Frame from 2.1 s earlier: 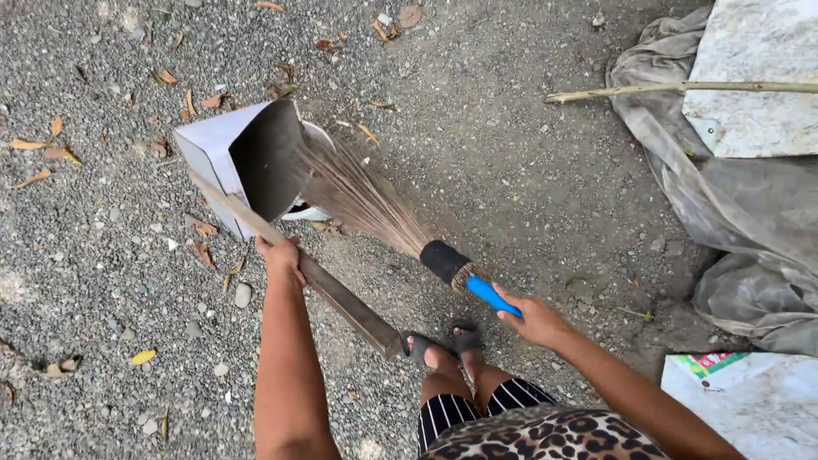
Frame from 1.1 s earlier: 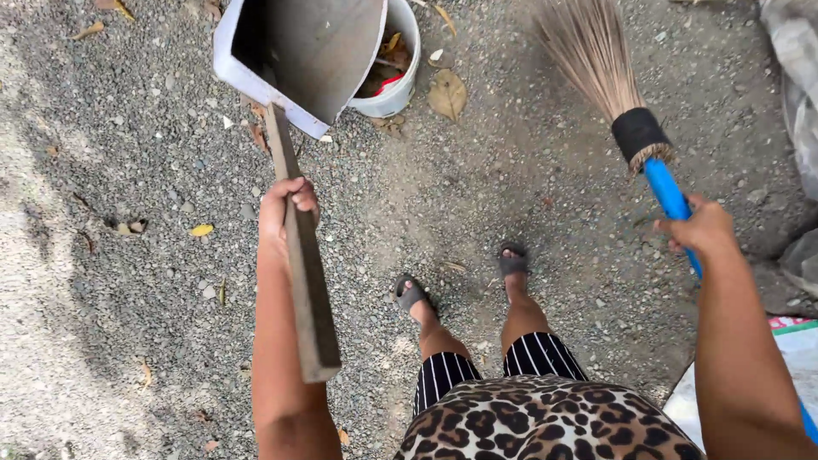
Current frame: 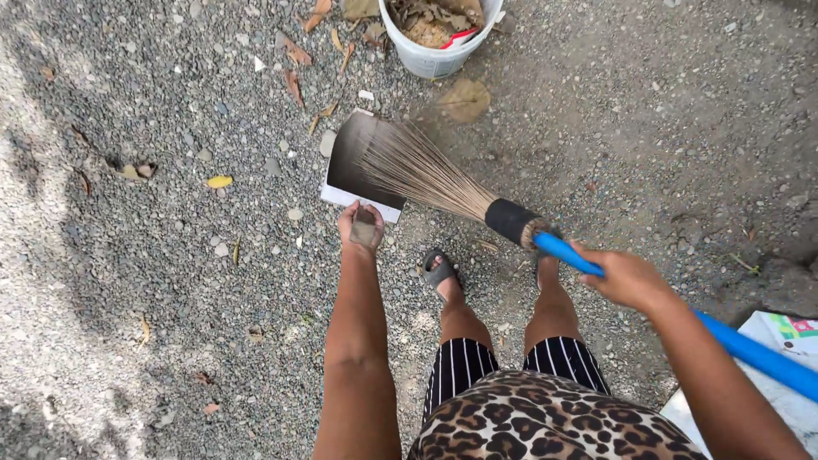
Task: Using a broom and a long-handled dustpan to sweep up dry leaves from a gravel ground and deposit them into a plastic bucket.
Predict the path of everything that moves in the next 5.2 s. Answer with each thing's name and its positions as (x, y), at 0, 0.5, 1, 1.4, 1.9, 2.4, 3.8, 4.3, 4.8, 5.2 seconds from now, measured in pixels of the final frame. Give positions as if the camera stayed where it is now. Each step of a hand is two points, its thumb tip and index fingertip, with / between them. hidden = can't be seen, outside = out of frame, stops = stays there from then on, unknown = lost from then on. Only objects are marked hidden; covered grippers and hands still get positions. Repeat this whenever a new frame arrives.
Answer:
stick broom with blue handle: (511, 221) (621, 170) (527, 212) (509, 182) (519, 213) (387, 257) (153, 362) (270, 205) (112, 262) (40, 294)
white dustpan with long wooden handle: (367, 166) (357, 190) (345, 200) (326, 190) (331, 211) (258, 325) (144, 387) (64, 349) (21, 318) outside
broad tan dry leaf: (464, 100) (447, 114) (390, 142) (348, 162) (353, 180) (231, 285) (119, 366) (27, 326) outside outside
small yellow leaf: (220, 181) (220, 181) (220, 181) (220, 181) (220, 181) (220, 181) (220, 181) (175, 162) hidden hidden
left hand: (358, 202)/(359, 210) (340, 223)/(335, 224) (326, 228)/(321, 239) (367, 213)/(366, 211) (364, 240)/(355, 243) (279, 384)/(285, 367) (138, 453)/(164, 428) (57, 422)/(90, 400) (1, 393)/(31, 376) outside/(6, 375)
right hand: (585, 283)/(575, 255) (661, 239)/(666, 204) (627, 265)/(615, 225) (590, 245)/(575, 198) (618, 307)/(618, 278) (508, 354)/(502, 324) (239, 422)/(249, 407) (314, 272)/(320, 278) (187, 357)/(198, 339) (93, 354)/(115, 323)

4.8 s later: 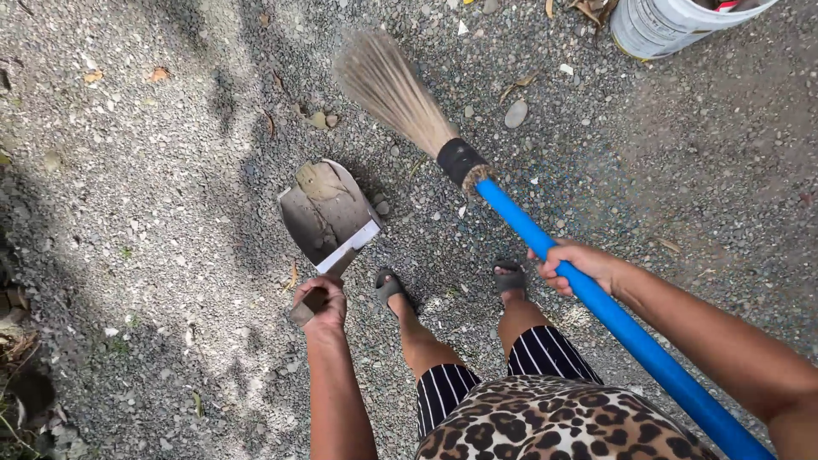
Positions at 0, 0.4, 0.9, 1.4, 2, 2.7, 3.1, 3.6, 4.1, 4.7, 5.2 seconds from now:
stick broom with blue handle: (461, 162) (330, 198) (439, 159) (480, 211) (342, 161) (285, 142) (327, 49) (225, 115) outside (162, 20) outside
white dustpan with long wooden handle: (329, 215) (280, 230) (259, 198) (266, 194) (215, 206) (184, 225) (181, 214) (171, 149) (169, 80) (114, 29) (73, 4)
broad tan dry leaf: (320, 180) (275, 196) (259, 163) (265, 159) (215, 173) (170, 198) (174, 189) (169, 120) (167, 50) outside outside
left hand: (311, 283)/(322, 274) (265, 277)/(277, 274) (232, 252)/(256, 248) (225, 245)/(233, 249) (197, 261)/(200, 264) (173, 258)/(174, 262) (186, 250)/(182, 252) (171, 187)/(171, 191) (147, 130)/(153, 131) (109, 61)/(113, 66) (77, 48)/(76, 54)
right hand: (542, 268)/(530, 256) (381, 264)/(383, 241) (474, 295)/(490, 237) (507, 322)/(529, 277) (386, 285)/(401, 234) (324, 201)/(341, 178) (362, 150)/(389, 107) (291, 192)/(307, 167) (393, 110)/(424, 79) (200, 105)/(227, 89) (262, 57)/(298, 28)

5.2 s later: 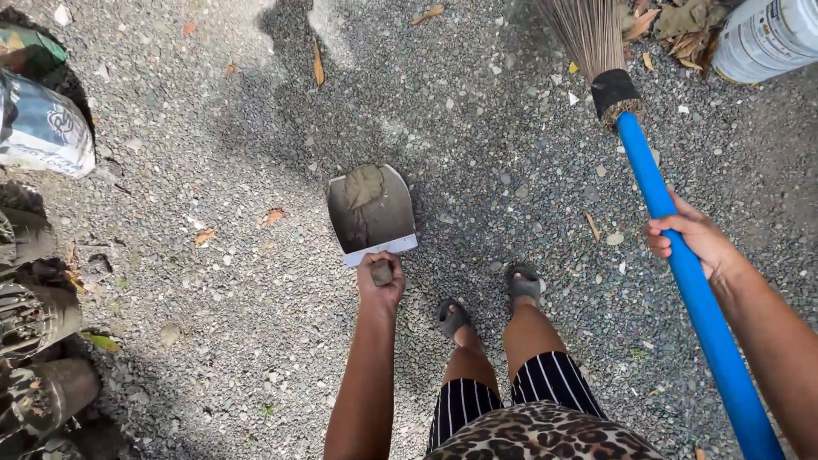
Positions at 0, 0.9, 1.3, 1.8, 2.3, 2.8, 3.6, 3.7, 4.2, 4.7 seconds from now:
stick broom with blue handle: (615, 95) (446, 43) outside outside outside outside outside outside outside outside
white dustpan with long wooden handle: (372, 213) (389, 84) (404, 31) outside outside outside outside outside outside outside
broad tan dry leaf: (364, 185) (380, 52) outside outside outside outside outside outside outside outside
left hand: (382, 253)/(377, 259) (385, 130)/(390, 135) (399, 81)/(393, 88) (358, 26)/(363, 34) outside outside outside outside outside outside
right hand: (652, 226)/(657, 187) (500, 113)/(498, 103) (671, 69)/(671, 64) outside outside outside outside outside outside outside

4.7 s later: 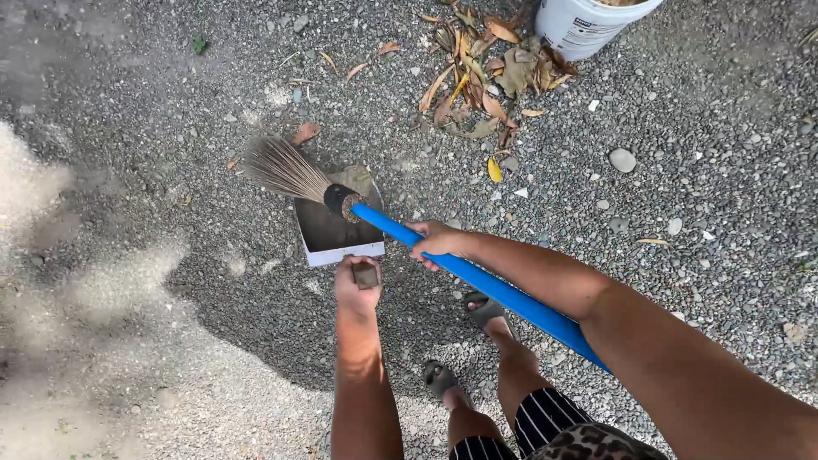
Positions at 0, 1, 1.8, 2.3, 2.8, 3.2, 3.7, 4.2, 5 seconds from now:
stick broom with blue handle: (341, 199) (489, 245) (634, 348) (550, 321) (621, 310) (731, 194) (597, 128) (565, 116) outside
white dustpan with long wooden handle: (339, 224) (333, 223) (391, 198) (438, 194) (430, 185) (407, 131) (416, 69) (423, 66) (412, 47)
broad tan dry leaf: (354, 180) (348, 189) (427, 192) (463, 209) (433, 207) (412, 151) (430, 91) hidden hidden
small yellow leaf: (495, 170) (495, 170) (495, 170) (495, 170) (411, 154) (379, 153) hidden hidden hidden
pile of dry leaves: (492, 74) (492, 74) (492, 74) (492, 74) (492, 74) (492, 74) (492, 74) (438, 7) (444, 36)
left hand: (355, 257)/(351, 260) (341, 245)/(339, 246) (359, 256)/(355, 240) (434, 218)/(431, 217) (381, 201)/(373, 196) (375, 151)/(370, 144) (399, 57)/(400, 60) (402, 81)/(399, 82) (402, 52)/(404, 57)
right hand: (414, 257)/(406, 227) (571, 365)/(570, 312) outside (534, 453)/(559, 434) outside (686, 325)/(732, 310) (593, 246)/(616, 225) (659, 270)/(670, 227) (574, 86)/(575, 55)

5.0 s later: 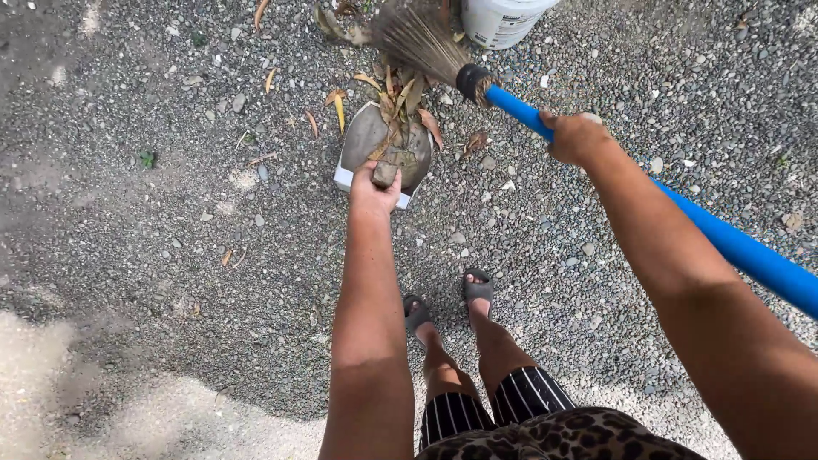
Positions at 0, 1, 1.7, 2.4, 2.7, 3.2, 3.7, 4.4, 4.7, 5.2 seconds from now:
stick broom with blue handle: (474, 83) (504, 239) (700, 124) outside (789, 95) (718, 105) (726, 99) (719, 107) (728, 115) (746, 100)
white dustpan with long wooden handle: (385, 152) (388, 174) (564, 17) outside outside outside outside outside outside (498, 34)
pile of dry leaves: (400, 112) (386, 155) outside outside stops
left hand: (378, 161)/(380, 162) (409, 208)/(405, 209) (581, 166)/(566, 167) (736, 102)/(656, 89) (685, 135)/(635, 95) (616, 134)/(593, 131) (614, 125)/(600, 119) (627, 139)/(601, 132) (619, 133)/(607, 128) (577, 161)/(569, 170)
right hand: (552, 151)/(541, 120) (593, 357)/(585, 319) (799, 319)/(798, 272) outside outside (772, 264)/(779, 240) (771, 255)/(778, 234) (756, 247)/(751, 242) (778, 263)/(777, 261) (766, 271)/(774, 271)

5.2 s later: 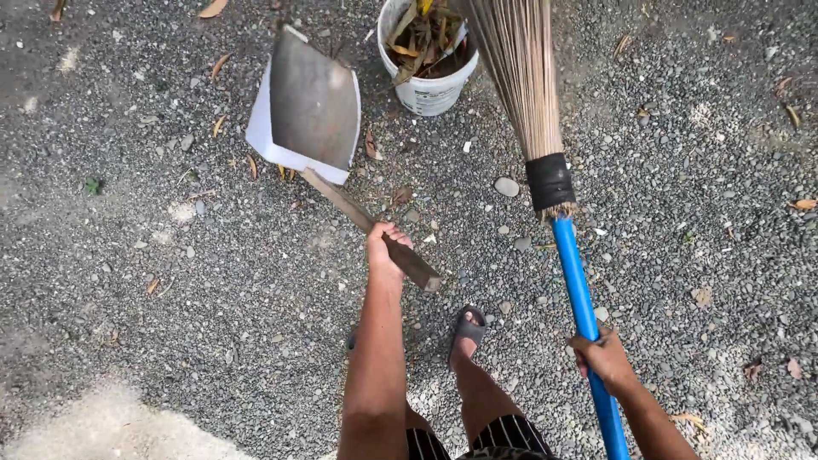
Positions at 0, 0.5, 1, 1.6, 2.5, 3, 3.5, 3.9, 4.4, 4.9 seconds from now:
stick broom with blue handle: (550, 183) (526, 209) (592, 234) (445, 257) (333, 323) (354, 243) (322, 193) (270, 249) (279, 207) (229, 197)
white dustpan with long wooden handle: (307, 111) (352, 140) (319, 162) (265, 220) (198, 244) (155, 238) (172, 243) (152, 241) (140, 237) (147, 230)
left hand: (395, 224)/(386, 232) (408, 215)/(400, 226) (379, 224)/(373, 236) (325, 249)/(320, 259) (210, 266)/(214, 261) (157, 264)/(150, 262) (171, 244)/(173, 237) (183, 234)/(181, 236) (145, 254)/(145, 255) (155, 226)/(159, 225)
right hand: (567, 342)/(574, 342) (580, 359)/(598, 332) (593, 405)/(606, 396) (481, 374)/(485, 380) outside/(382, 459) (431, 367)/(441, 360) (370, 260)/(386, 233) (332, 330)/(333, 291) (362, 290)/(359, 245) (291, 259)/(283, 224)

